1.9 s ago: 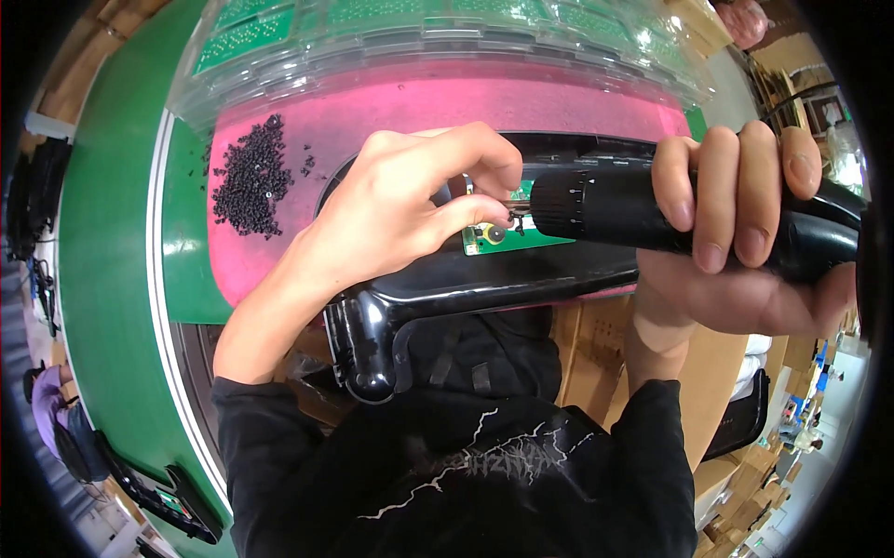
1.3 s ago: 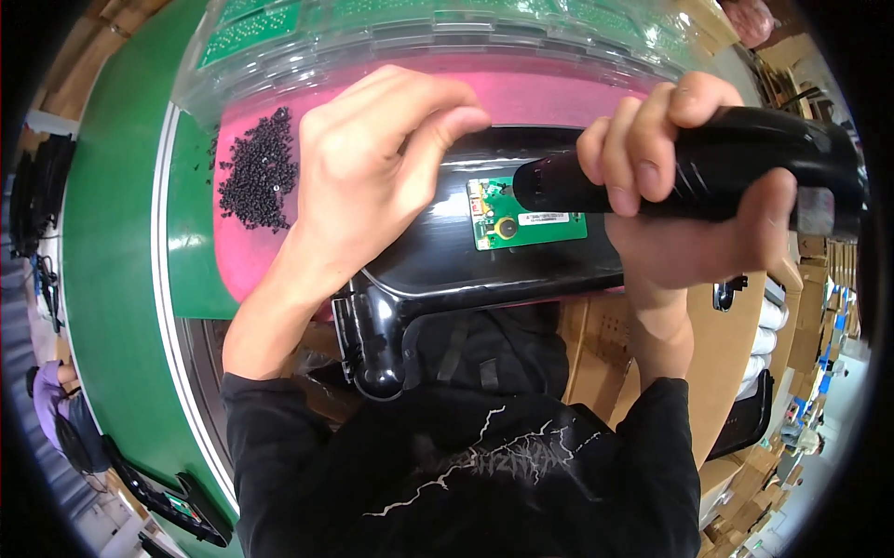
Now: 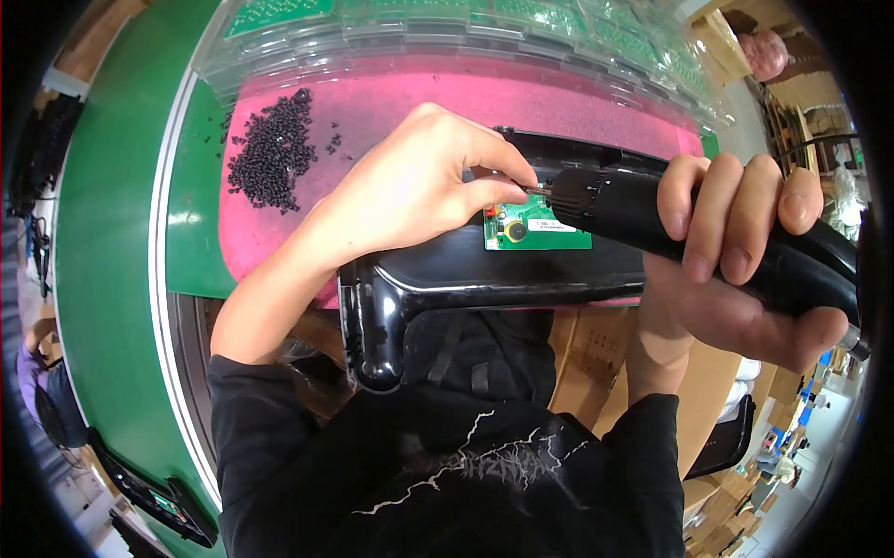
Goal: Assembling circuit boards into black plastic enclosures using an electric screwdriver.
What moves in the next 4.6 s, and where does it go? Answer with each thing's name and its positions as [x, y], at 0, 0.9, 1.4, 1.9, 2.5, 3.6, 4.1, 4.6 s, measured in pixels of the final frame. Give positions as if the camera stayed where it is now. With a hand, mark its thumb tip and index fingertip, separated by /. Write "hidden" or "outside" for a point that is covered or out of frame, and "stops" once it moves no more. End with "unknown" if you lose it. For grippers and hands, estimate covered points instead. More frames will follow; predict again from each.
black electric screwdriver: [698, 234] [674, 235] [711, 248] [741, 265] [737, 238] [706, 144] stops
black plastic enclosure: hidden hidden hidden hidden hidden [720, 442] [707, 436] [730, 334]
left hand: [513, 196]/[522, 177] [496, 152]/[486, 144] [522, 214]/[526, 196] [514, 184]/[526, 162] [513, 183]/[517, 170] unknown
right hand: [829, 377]/[798, 215] [652, 329]/[574, 192] [812, 436]/[814, 256] [804, 352]/[747, 231] [783, 288]/[713, 200] [729, 445]/[732, 466] [717, 461]/[711, 463] [793, 337]/[796, 330]

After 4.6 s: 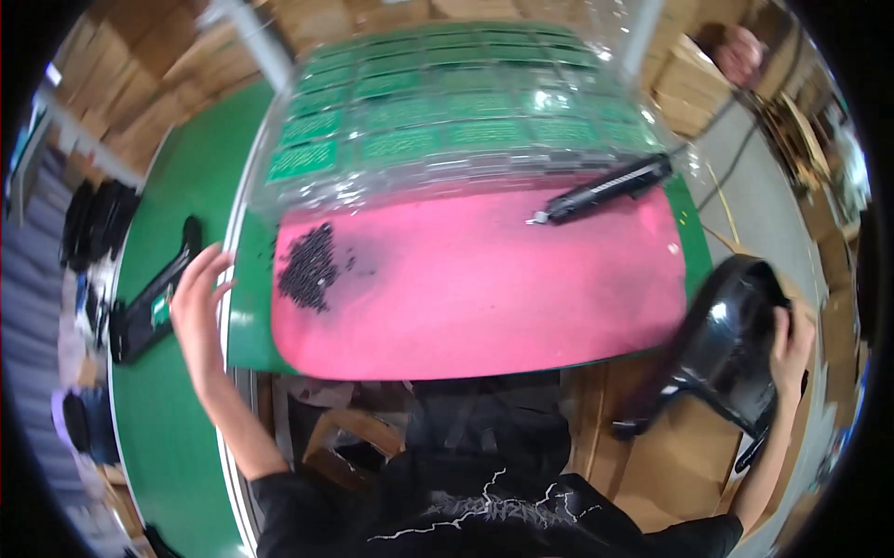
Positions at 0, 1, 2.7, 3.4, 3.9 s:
black plastic enclosure: [724, 349] [523, 298] [509, 302] stops
green circuit board: hidden hidden [502, 315] [496, 312] [525, 312]
left hand: [203, 267]/[214, 246] [465, 246]/[455, 233] [439, 321]/[454, 263] [428, 312]/[441, 257] [448, 319]/[457, 262]
right hand: [784, 313]/[786, 303] [378, 113]/[390, 85] [536, 316]/[538, 259] [525, 303]/[523, 251] [544, 312]/[539, 254]

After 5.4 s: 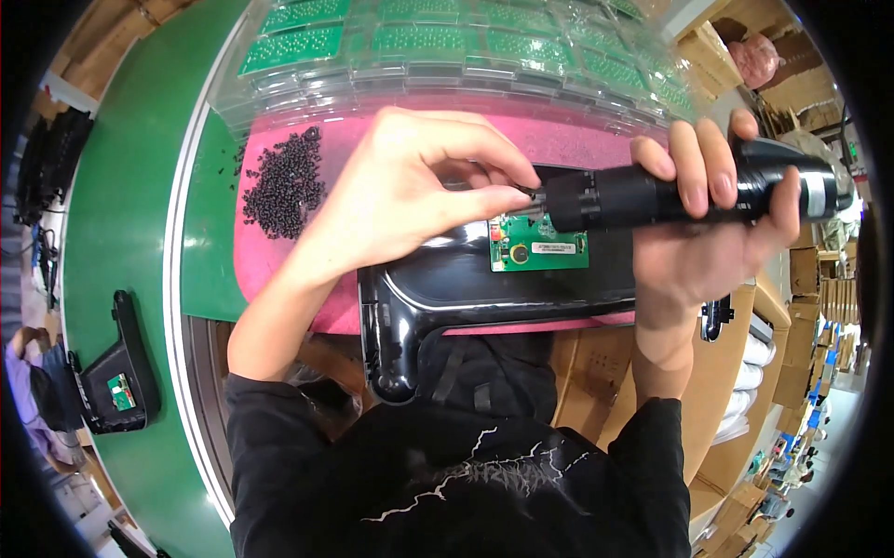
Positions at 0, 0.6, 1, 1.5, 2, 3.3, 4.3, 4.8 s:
black electric screwdriver: [691, 188] [715, 225] [717, 196] [717, 173] [703, 162] [675, 140] [609, 109] [581, 87]
left hand: [509, 198]/[524, 176] [542, 200]/[551, 190] [548, 187]/[563, 169] [558, 195]/[548, 186] [561, 228]/[552, 210] [549, 192]/[552, 169] [498, 111]/[502, 99] [490, 132]/[498, 122]
right hand: [802, 180]/[748, 123] [824, 372]/[825, 252] [823, 333]/[807, 215] [748, 172]/[713, 148] [724, 159]/[690, 142] [775, 150]/[723, 116] [655, 99]/[601, 91] [600, 86]/[559, 83]

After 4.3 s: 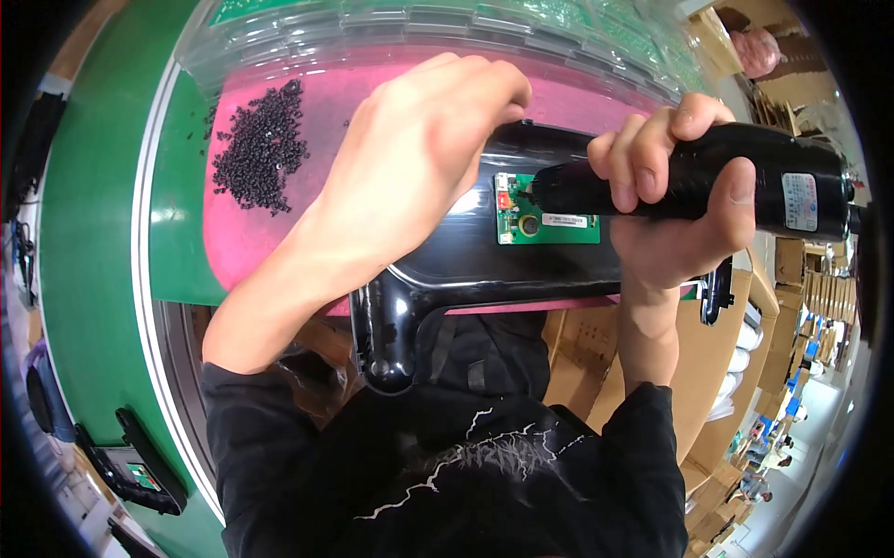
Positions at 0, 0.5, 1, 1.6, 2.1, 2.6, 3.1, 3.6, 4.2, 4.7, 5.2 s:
black electric screwdriver: [691, 179] [675, 150] [706, 217] [723, 260] [686, 229] [735, 272] [770, 286] [754, 258] [745, 290] [766, 298] [760, 257]
left hand: [502, 107]/[509, 93] [489, 135]/[502, 121] [512, 178]/[515, 164] [552, 166]/[531, 161] [515, 148]/[505, 128] [531, 213]/[531, 191] [581, 263]/[596, 163] [530, 122]/[555, 89] [563, 246]/[577, 222] [578, 240]/[595, 206] [564, 209]/[578, 192]
right hand: [755, 173]/[670, 116] [695, 149]/[612, 97] [840, 358]/[809, 196] [797, 317]/[723, 202] [682, 284]/[610, 172] [829, 419]/[828, 263] [819, 381]/[809, 272] [797, 290]/[759, 221] [810, 387]/[811, 296] [819, 384]/[813, 282] [807, 283]/[762, 218]

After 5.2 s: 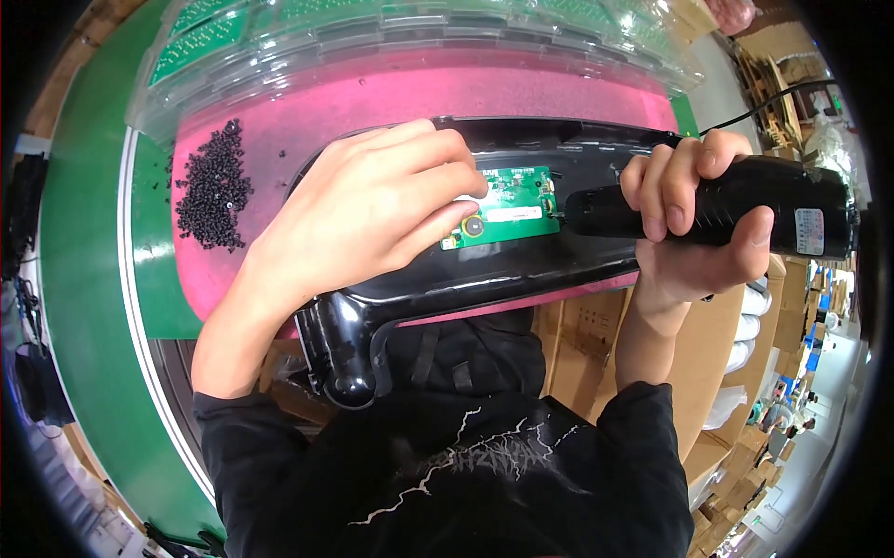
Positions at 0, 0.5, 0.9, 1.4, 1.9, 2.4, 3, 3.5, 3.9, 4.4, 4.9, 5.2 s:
black electric screwdriver: [710, 206] [707, 196] [696, 166] [661, 100] stops
black plastic enclosure: [506, 240] [506, 240] [506, 240] [506, 220] [512, 224] [532, 197] [539, 229] hidden [89, 359] [83, 372] [130, 499] [130, 499]
green circuit board: [503, 205] [503, 205] [503, 205] [485, 198] [460, 214] [469, 181] [464, 202] [56, 344] [90, 369] [91, 374] hidden hidden
left hand: [457, 207]/[465, 185] [458, 195]/[470, 175] [399, 137]/[414, 73] [403, 162]/[392, 132] [389, 187]/[384, 159] [414, 150]/[391, 136] [366, 220]/[351, 201] [111, 435]/[97, 401] [106, 411]/[101, 386] [91, 390]/[89, 384] [737, 538]/outside unknown
right hand: [781, 223]/[700, 156] [747, 217]/[665, 136] [771, 129]/[700, 95] unknown

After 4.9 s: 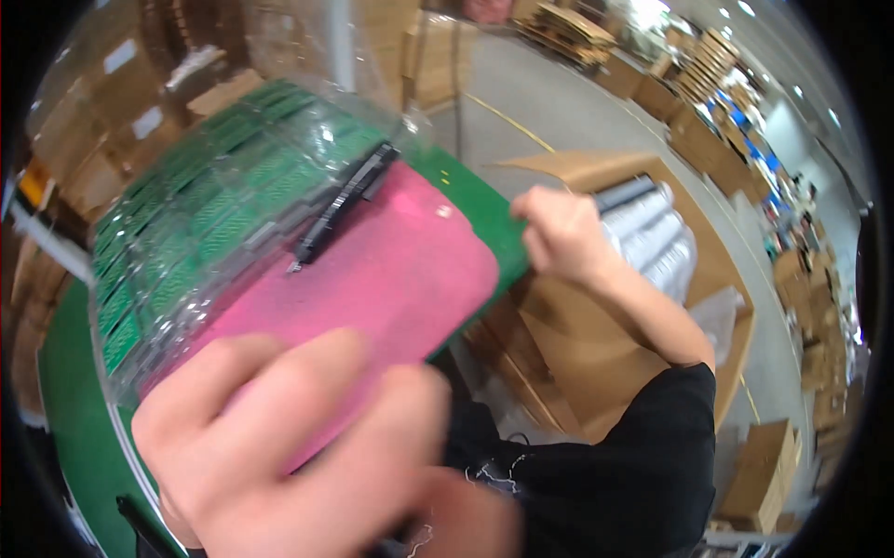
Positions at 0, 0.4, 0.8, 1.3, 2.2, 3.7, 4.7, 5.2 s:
black plastic enclosure: [623, 193] [623, 193] [623, 193] [607, 212] [420, 276] [328, 352] stops
green circuit board: hidden hidden hidden hidden hidden [233, 319] [317, 363] [305, 355]
left hand: [332, 424]/[303, 470] [467, 417]/[533, 448] [424, 396]/[468, 422] [262, 420]/[268, 406] [229, 393]/[193, 341] [219, 357]/[181, 300] [301, 410]/[275, 359] [292, 404]/[266, 356]
right hand: [537, 222]/[522, 212] [670, 273]/[681, 258] [635, 210]/[655, 193] [624, 225]/[621, 230] [604, 202]/[590, 185] [262, 294]/[220, 296] [379, 363]/[344, 314] [357, 348]/[326, 312]

